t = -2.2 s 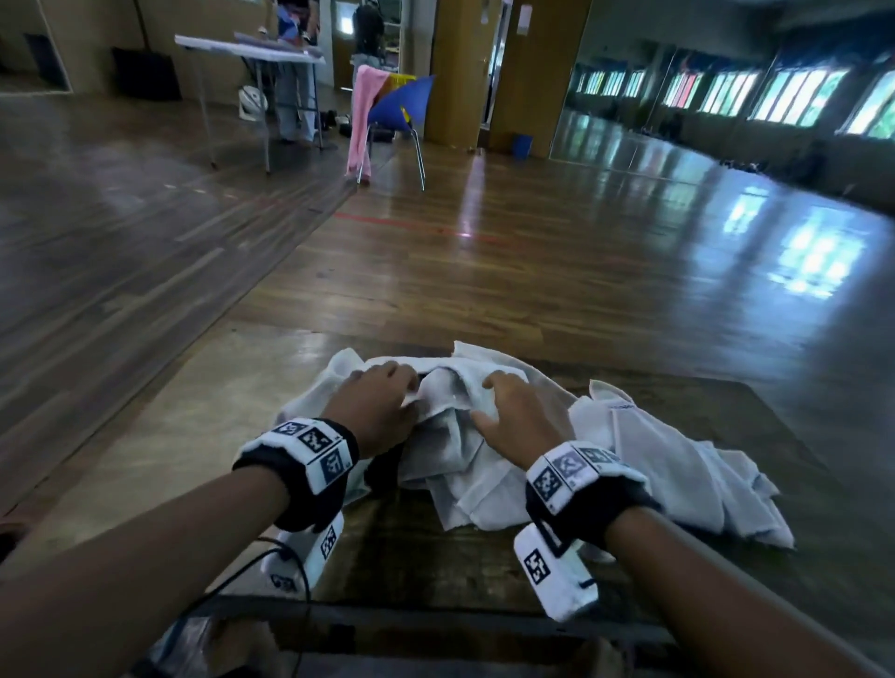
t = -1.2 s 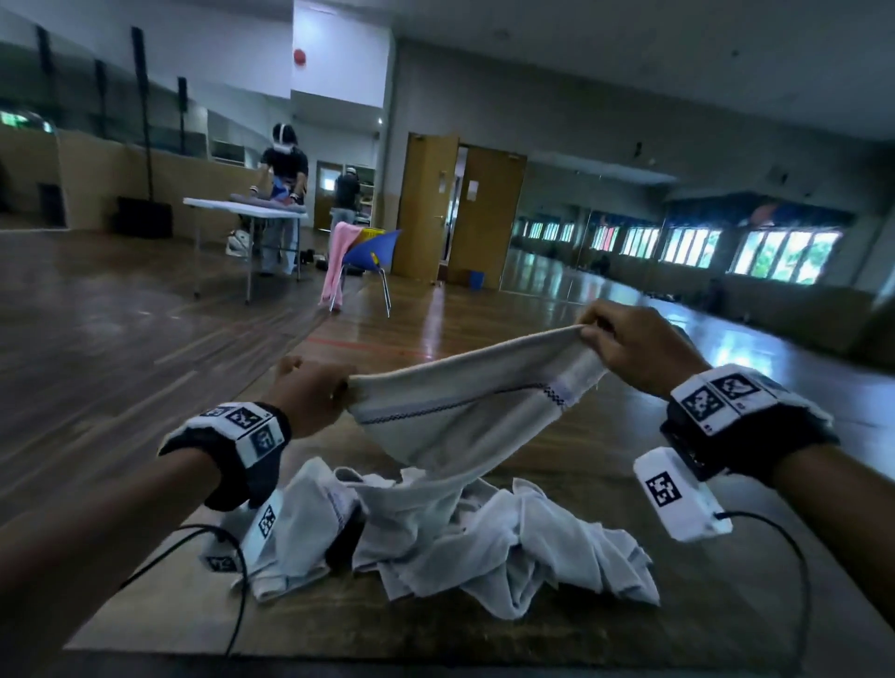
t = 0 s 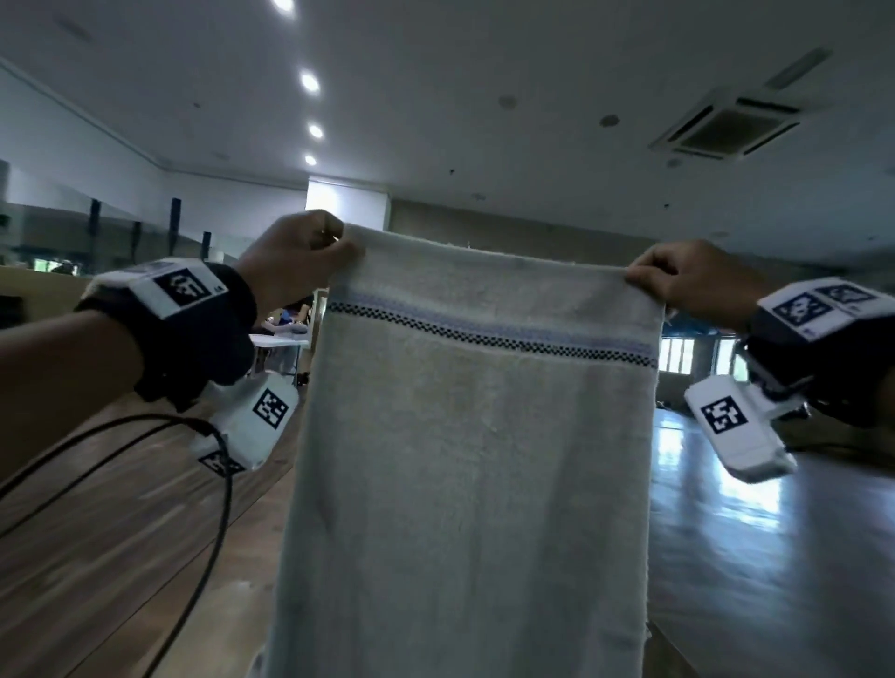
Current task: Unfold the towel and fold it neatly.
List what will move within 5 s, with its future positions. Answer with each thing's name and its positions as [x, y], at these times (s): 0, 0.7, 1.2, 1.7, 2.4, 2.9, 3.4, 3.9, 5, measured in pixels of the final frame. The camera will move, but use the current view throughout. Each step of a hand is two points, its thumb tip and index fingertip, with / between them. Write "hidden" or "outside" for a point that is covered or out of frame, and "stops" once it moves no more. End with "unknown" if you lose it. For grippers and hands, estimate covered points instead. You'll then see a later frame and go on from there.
light grey towel with checkered stripe: [473, 475] [447, 462] [427, 586] outside outside outside outside outside outside
left hand: [359, 239]/[356, 251] [360, 262]/[360, 265] [335, 452]/[329, 459] outside outside outside outside outside outside
right hand: [621, 271]/[629, 285] [611, 296]/[606, 297] [563, 455]/[559, 458] outside outside outside outside outside outside

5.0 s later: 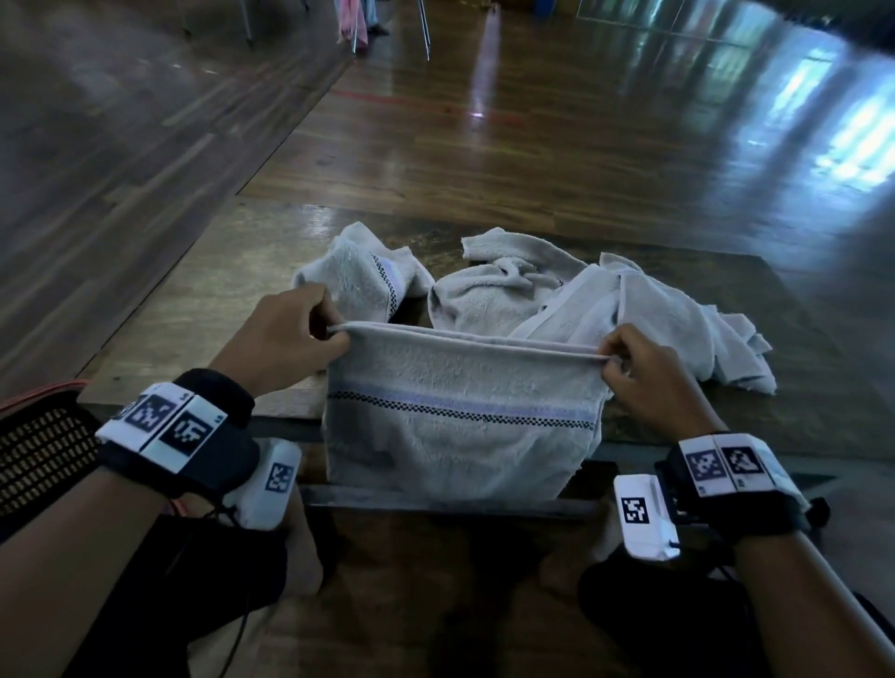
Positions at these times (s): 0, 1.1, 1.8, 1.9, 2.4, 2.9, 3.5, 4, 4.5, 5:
light grey towel with checkered stripe: [464, 412] [548, 246] [463, 391] [461, 391] [461, 388] [460, 388] [458, 392] [467, 417] [491, 290] [468, 366]
left hand: [342, 337]/[332, 335] [260, 187]/[227, 173] [335, 353]/[334, 350] [346, 351]/[350, 336] [354, 348]/[348, 337] [348, 342]/[340, 340] [340, 347]/[342, 344] [320, 386]/[324, 349] [300, 268]/[306, 249] [320, 427]/[329, 409]
right hand: [605, 360]/[602, 358] [836, 206]/[833, 194] [588, 352]/[588, 344] [581, 345]/[581, 335] [582, 341]/[582, 333] [585, 351]/[584, 343] [581, 349]/[582, 344] [623, 400]/[616, 383] [680, 317]/[680, 293] [592, 445]/[586, 426]

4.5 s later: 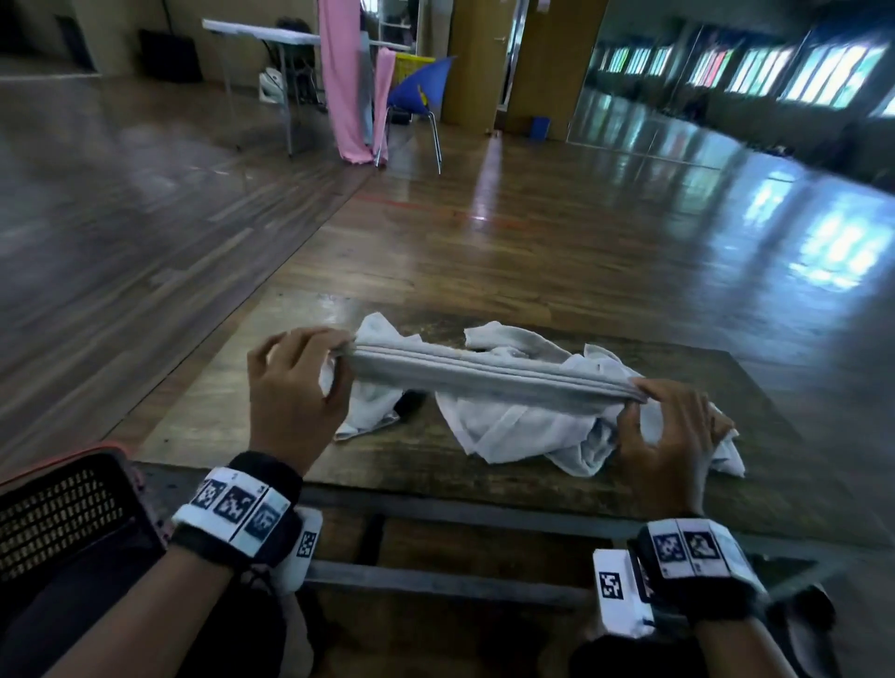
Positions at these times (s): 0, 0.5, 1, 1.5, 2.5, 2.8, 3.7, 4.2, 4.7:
light grey towel with checkered stripe: [487, 377] [467, 441] [468, 438] [468, 441] [466, 441] [451, 441] [438, 432] [443, 426] [471, 439]
left hand: [343, 357]/[347, 343] [335, 492]/[345, 475] [352, 482]/[360, 477] [368, 475]/[366, 471] [373, 451]/[364, 411] [355, 465]/[344, 443] [359, 453]/[340, 456] [382, 424]/[372, 413] [498, 512]/[493, 491]
right hand: [635, 403]/[635, 384] [579, 519]/[572, 500] [568, 502]/[563, 493] [568, 489]/[561, 474] [545, 447]/[567, 409] [520, 427]/[544, 395] [393, 360]/[392, 358] [449, 345]/[442, 351] [530, 402]/[526, 407]

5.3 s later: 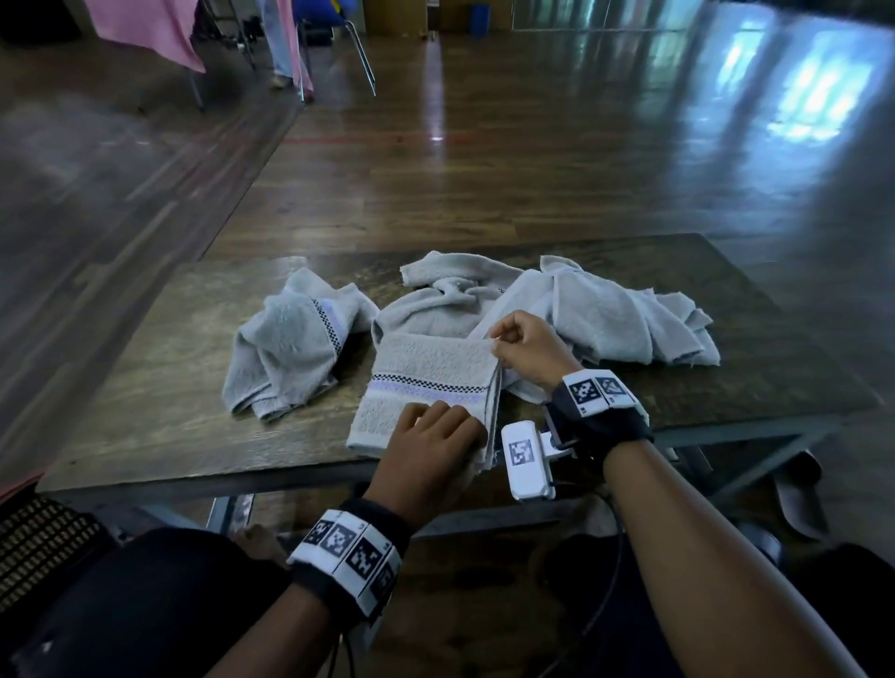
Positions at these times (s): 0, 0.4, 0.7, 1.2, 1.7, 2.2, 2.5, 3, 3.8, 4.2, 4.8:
light grey towel with checkered stripe: [428, 391] [431, 393] [430, 394] [442, 409] [400, 363] [417, 433] [420, 433] stops
left hand: [471, 462]/[472, 452] [474, 464]/[477, 457] [479, 483]/[476, 471] [449, 371]/[438, 304] [385, 322]/[371, 322] [373, 393]/[354, 379] [363, 385]/[361, 363] [375, 376]/[382, 368] [358, 368]/[358, 374] [375, 377]/[381, 377] [368, 372]/[368, 374]
right hand: [495, 345]/[490, 336] [496, 344]/[497, 338] [491, 356]/[495, 349] [469, 368]/[470, 346] [463, 376]/[464, 352] [456, 361]/[458, 354] [452, 363]/[453, 353] [463, 364]/[470, 360] [460, 365]/[456, 355] [459, 366]/[457, 361] [456, 364]/[454, 363]

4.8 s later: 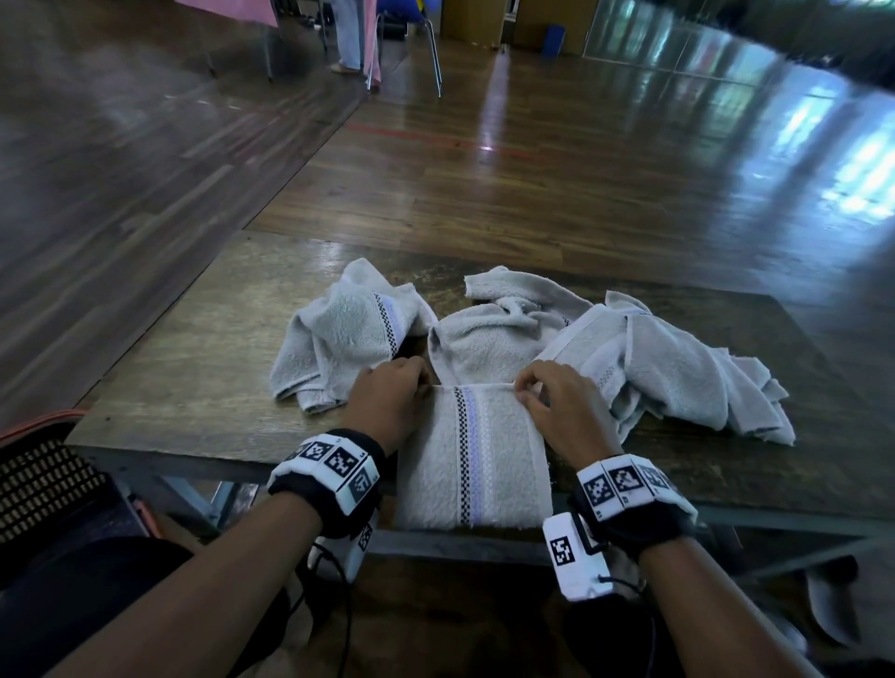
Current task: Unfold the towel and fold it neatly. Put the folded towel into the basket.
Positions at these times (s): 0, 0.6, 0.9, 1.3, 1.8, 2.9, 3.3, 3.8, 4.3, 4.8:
light grey towel with checkered stripe: [473, 456] [481, 450] [473, 453] [474, 454] [465, 464] hidden outside [6, 584] [70, 542] [74, 544]
left hand: [423, 382]/[423, 383] [465, 428]/[456, 377] [431, 426]/[403, 380] [432, 441]/[390, 459] [420, 459]/[410, 463] unknown
right hand: [518, 392]/[517, 390] [496, 430]/[511, 385] [527, 435]/[549, 405] [513, 440]/[552, 471] [513, 454]/[520, 431] unknown

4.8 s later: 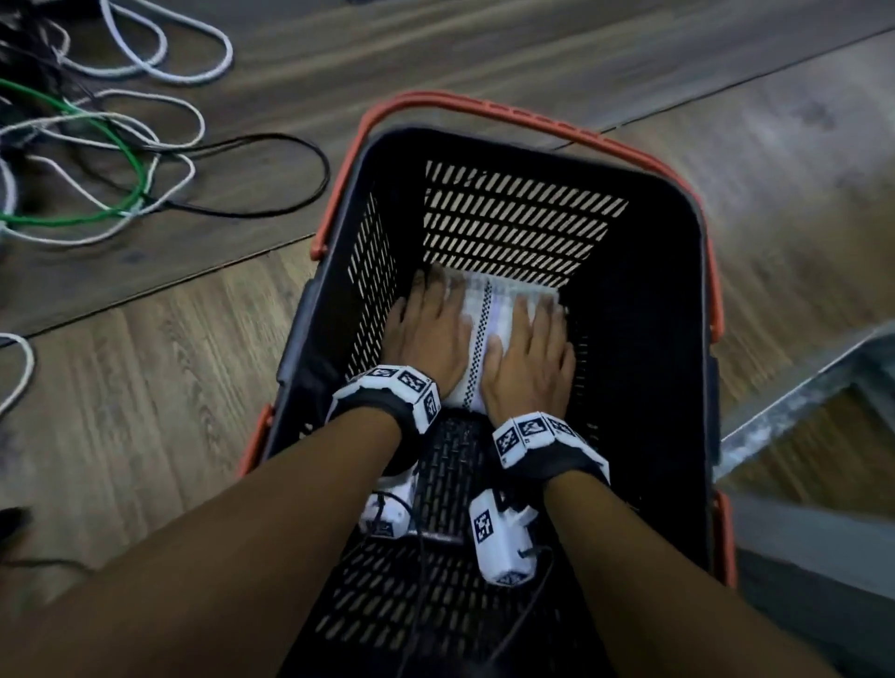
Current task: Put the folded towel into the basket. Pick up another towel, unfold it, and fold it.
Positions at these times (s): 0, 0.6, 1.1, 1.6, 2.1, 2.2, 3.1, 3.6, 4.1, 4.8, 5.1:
light grey towel with checkered stripe: [484, 335] [474, 364] [486, 381] [486, 381] [486, 381] [486, 381] hidden hidden hidden hidden hidden
left hand: [462, 313]/[456, 270] [452, 351]/[439, 304] [461, 428]/[368, 460] unknown
right hand: [496, 340]/[528, 297] [486, 362]/[516, 319] [620, 589]/[617, 565] unknown

